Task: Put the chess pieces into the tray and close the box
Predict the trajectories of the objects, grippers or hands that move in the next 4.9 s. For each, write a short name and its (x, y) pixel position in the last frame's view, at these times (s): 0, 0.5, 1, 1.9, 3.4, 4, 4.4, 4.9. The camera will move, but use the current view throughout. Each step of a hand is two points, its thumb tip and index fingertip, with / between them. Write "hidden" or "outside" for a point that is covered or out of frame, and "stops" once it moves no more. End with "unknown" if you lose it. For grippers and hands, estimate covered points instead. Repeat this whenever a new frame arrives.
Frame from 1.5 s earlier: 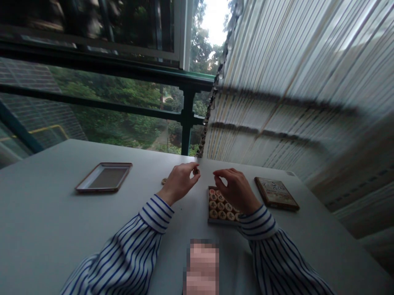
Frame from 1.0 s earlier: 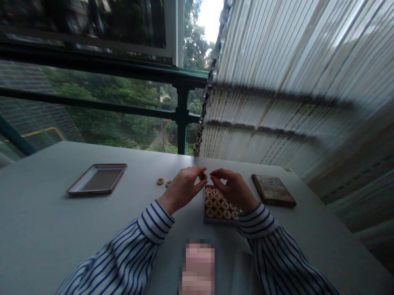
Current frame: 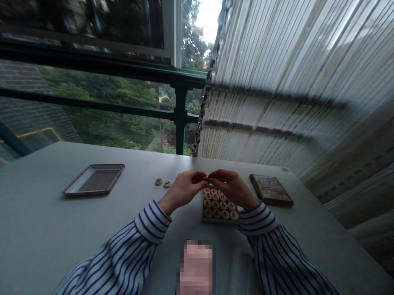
round wooden chess piece: (206, 179) (206, 179) (205, 178) (206, 180) (208, 189) stops
right hand: (210, 180)/(207, 180) (211, 180)/(207, 180) (210, 182)/(206, 178) (207, 185)/(205, 180) (209, 189)/(213, 191) (209, 189)/(212, 191) stops

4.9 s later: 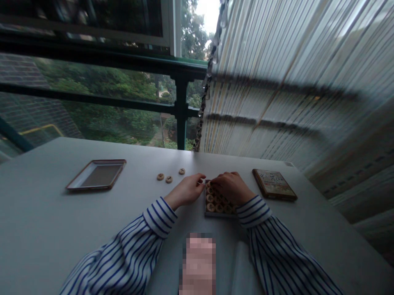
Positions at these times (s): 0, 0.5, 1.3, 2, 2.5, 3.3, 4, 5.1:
round wooden chess piece: (169, 179) (169, 179) (169, 179) (169, 179) (169, 179) (169, 179) (169, 180) (174, 173)
left hand: (205, 184)/(207, 178) (205, 184)/(207, 178) (204, 184)/(206, 179) (205, 185)/(206, 179) (203, 183)/(205, 177) (178, 159)/(178, 155) (170, 177)/(170, 169) (177, 175)/(175, 173)
right hand: (214, 185)/(214, 187) (213, 184)/(211, 185) (212, 185)/(211, 185) (212, 185)/(209, 185) (215, 181)/(210, 179) (218, 173)/(213, 170) (210, 178)/(206, 175) (210, 180)/(206, 177)

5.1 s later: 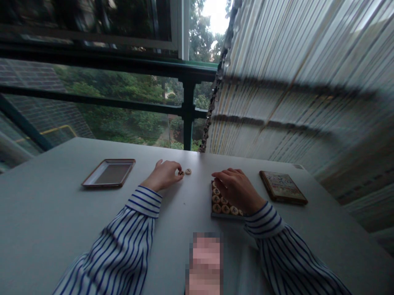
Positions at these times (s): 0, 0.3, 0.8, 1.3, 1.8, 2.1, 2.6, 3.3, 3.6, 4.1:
round wooden chess piece: (181, 173) (189, 170) (205, 174) (211, 178) (216, 176) stops
left hand: (183, 175)/(181, 173) (191, 173)/(191, 169) (205, 178)/(207, 172) (213, 183)/(213, 177) (217, 183)/(218, 174) (216, 180)/(216, 172) (214, 174)/(214, 172) stops

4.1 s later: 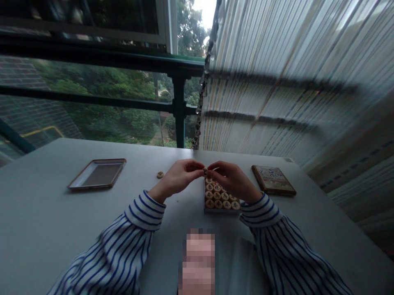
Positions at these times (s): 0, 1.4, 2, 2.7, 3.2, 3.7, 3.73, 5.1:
round wooden chess piece: (206, 171) (211, 173) (218, 179) stops
left hand: (206, 172)/(207, 169) (206, 175)/(208, 170) (206, 185)/(210, 179) (208, 185)/(212, 180) stops
right hand: (209, 173)/(206, 172) (212, 178)/(210, 174) (218, 180)/(217, 177) (218, 181)/(220, 180) stops

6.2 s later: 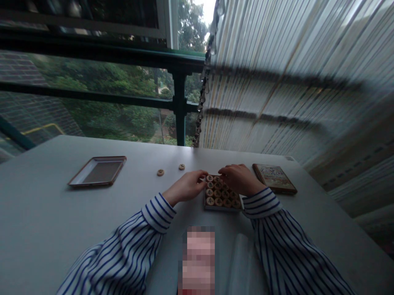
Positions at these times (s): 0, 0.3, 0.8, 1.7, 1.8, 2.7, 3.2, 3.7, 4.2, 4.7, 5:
round wooden chess piece: (182, 166) (182, 166) hidden hidden hidden (183, 167) (184, 167) (189, 165) (197, 164) (204, 170) (208, 173)
left hand: (208, 182)/(211, 176) (205, 177)/(206, 173) (202, 172)/(203, 170) (186, 164)/(186, 159) (185, 165)/(185, 158) (184, 171)/(185, 164) (185, 169)/(185, 164) (190, 167)/(190, 160) (201, 168)/(199, 161) (209, 174)/(208, 169) (213, 177)/(209, 172)
right hand: (222, 175)/(220, 175) (223, 171)/(223, 173) (223, 168)/(221, 169) (214, 170)/(211, 170) (213, 170)/(211, 170) (212, 173)/(210, 174) (212, 173)/(210, 173) (214, 172)/(211, 172) (220, 170)/(217, 169) (229, 170)/(225, 169) (229, 171)/(224, 168)

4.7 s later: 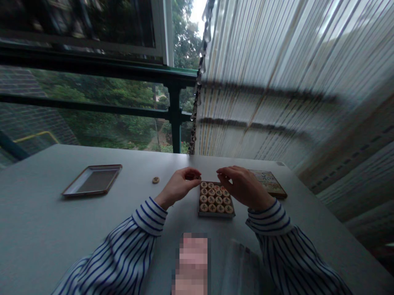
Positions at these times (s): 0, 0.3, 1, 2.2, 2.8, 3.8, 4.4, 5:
round wooden chess piece: (198, 176) (201, 180) (208, 180) (207, 181) (212, 179) (219, 185) stops
left hand: (203, 181)/(202, 176) (206, 183)/(203, 179) (207, 181)/(209, 179) (209, 181)/(210, 179) (206, 180)/(207, 176) (199, 186)/(201, 180) stops
right hand: (221, 177)/(217, 175) (221, 177)/(217, 174) (213, 183)/(209, 180) (209, 187)/(207, 182) (212, 185)/(210, 180) (220, 186)/(220, 183) stops

